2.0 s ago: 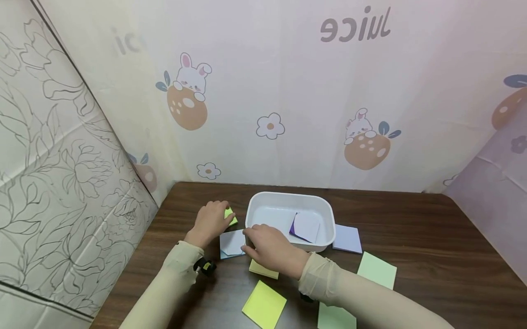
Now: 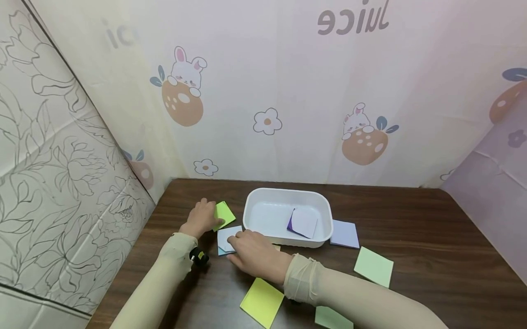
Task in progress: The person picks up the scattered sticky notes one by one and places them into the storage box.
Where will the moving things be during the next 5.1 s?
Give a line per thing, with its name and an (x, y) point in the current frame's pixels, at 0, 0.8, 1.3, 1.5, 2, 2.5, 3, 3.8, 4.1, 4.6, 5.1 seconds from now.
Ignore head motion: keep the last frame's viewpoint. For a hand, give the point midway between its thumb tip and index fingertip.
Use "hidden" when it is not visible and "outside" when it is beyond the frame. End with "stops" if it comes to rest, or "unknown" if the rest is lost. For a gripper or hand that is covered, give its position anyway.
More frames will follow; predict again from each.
neon green sticky note pad: (222, 215) (222, 214) (221, 213) (221, 212) (221, 210) (220, 206) (223, 202) (228, 199) (230, 199) (234, 199) (238, 200)
left hand: (226, 217) (223, 205) (222, 203) (222, 202) (221, 199) (221, 195) (224, 191) (229, 187) (230, 187) (236, 186) (240, 187)
right hand: (238, 254) (237, 253) (236, 251) (235, 249) (236, 244) (237, 238) (239, 233) (241, 229) (243, 227) (247, 224) (250, 218)

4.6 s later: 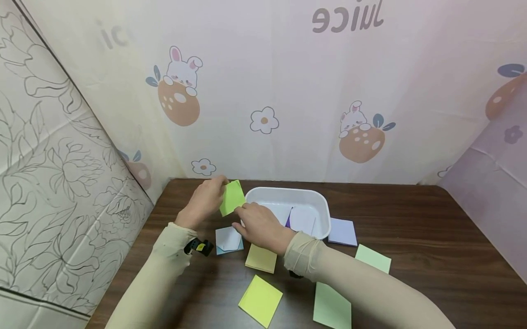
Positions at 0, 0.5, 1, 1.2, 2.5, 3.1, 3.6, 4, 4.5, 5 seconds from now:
neon green sticky note pad: (231, 198) (235, 199) (240, 199) (242, 199) (253, 200) (257, 202) (262, 205) (265, 206) (267, 209) (269, 213)
left hand: (233, 186) (238, 187) (242, 187) (245, 188) (256, 190) (262, 192) (266, 195) (270, 197) (271, 200) (274, 204)
right hand: (244, 223) (248, 218) (253, 216) (254, 216) (261, 214) (266, 215) (271, 216) (275, 216) (277, 218) (281, 219)

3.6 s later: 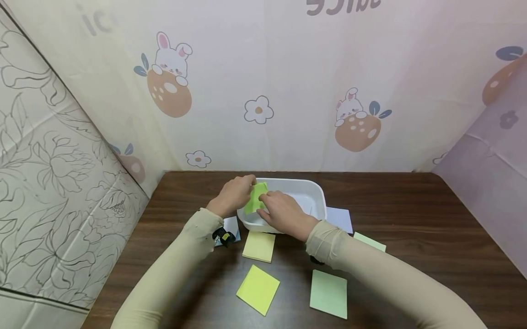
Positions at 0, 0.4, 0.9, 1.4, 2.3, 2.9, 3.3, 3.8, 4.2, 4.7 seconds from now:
neon green sticky note pad: (256, 197) (261, 198) (262, 202) (264, 205) (267, 213) stops
left hand: (261, 187) (265, 188) (266, 192) (270, 195) (274, 201) (275, 207) (276, 202) (275, 196) (275, 196) (281, 200)
right hand: (267, 208) (271, 208) (273, 209) (276, 210) (281, 213) (281, 213) (280, 211) (282, 208) (287, 207) (291, 208)

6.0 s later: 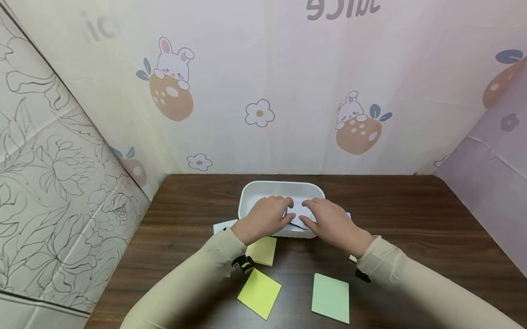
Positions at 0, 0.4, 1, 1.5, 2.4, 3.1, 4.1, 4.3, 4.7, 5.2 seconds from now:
left hand: (301, 212) (307, 216) (315, 220) (320, 224) (328, 229) (332, 233) (335, 235) (335, 235) (337, 235) (340, 234)
right hand: (310, 213) (319, 210) (334, 206) (341, 208) (345, 221) (346, 223) (352, 214) (353, 213) (354, 209) (355, 207)

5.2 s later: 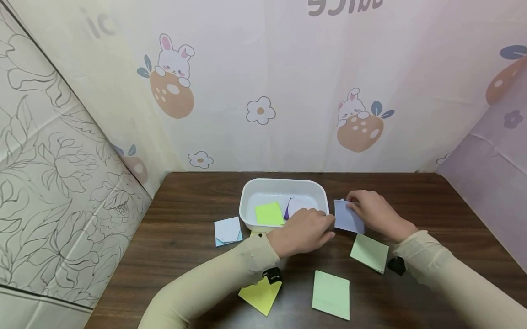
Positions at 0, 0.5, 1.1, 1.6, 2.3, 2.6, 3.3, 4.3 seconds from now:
lavender blue sticky note pad: (348, 217) (348, 214) (345, 211) (342, 209) (335, 205) (333, 204) (324, 203) (315, 201)
left hand: (341, 232) (341, 231) (339, 228) (333, 226) (326, 222) (324, 222) (318, 220) (306, 216)
right hand: (356, 204) (355, 201) (352, 197) (349, 196) (342, 192) (340, 191) (332, 190) (323, 189)

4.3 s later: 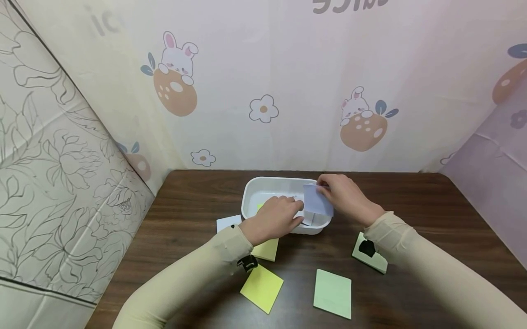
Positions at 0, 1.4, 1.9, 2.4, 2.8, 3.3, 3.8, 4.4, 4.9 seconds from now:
lavender blue sticky note pad: (318, 200) (307, 203) (305, 207) (304, 208) (305, 208) (306, 208) (302, 212) stops
left hand: (309, 216) (302, 210) (300, 211) (299, 213) (298, 214) (298, 215) (298, 213) (298, 209) (294, 206)
right hand: (326, 188) (314, 194) (312, 198) (313, 200) (313, 200) (312, 200) (309, 198) (305, 197) (301, 200)

